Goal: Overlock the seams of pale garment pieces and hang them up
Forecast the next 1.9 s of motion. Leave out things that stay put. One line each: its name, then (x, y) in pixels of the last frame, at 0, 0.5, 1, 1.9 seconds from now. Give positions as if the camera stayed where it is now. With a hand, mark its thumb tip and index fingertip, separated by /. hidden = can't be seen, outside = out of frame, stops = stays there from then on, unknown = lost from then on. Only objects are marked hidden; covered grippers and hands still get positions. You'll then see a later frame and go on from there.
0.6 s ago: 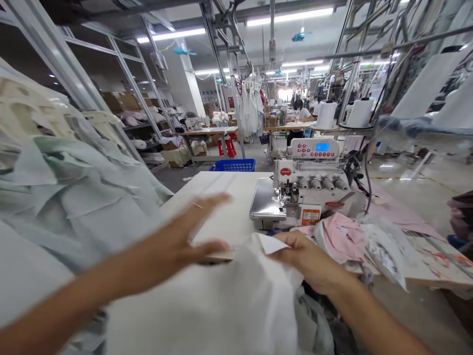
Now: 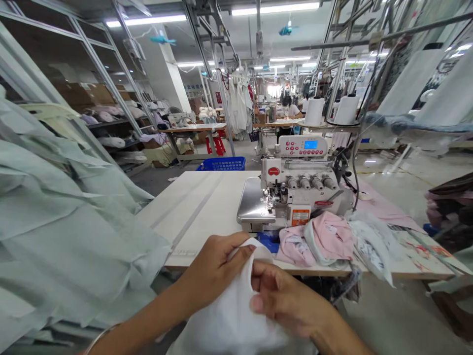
pale white garment piece: (229, 306) (230, 296) (228, 297) (246, 288)
left hand: (254, 245)/(239, 264) (254, 235)/(247, 250) (251, 244)/(251, 252) (253, 239)/(253, 253)
right hand: (248, 306)/(244, 296) (233, 287)/(254, 283) (236, 282)/(225, 291) (251, 252)/(257, 267)

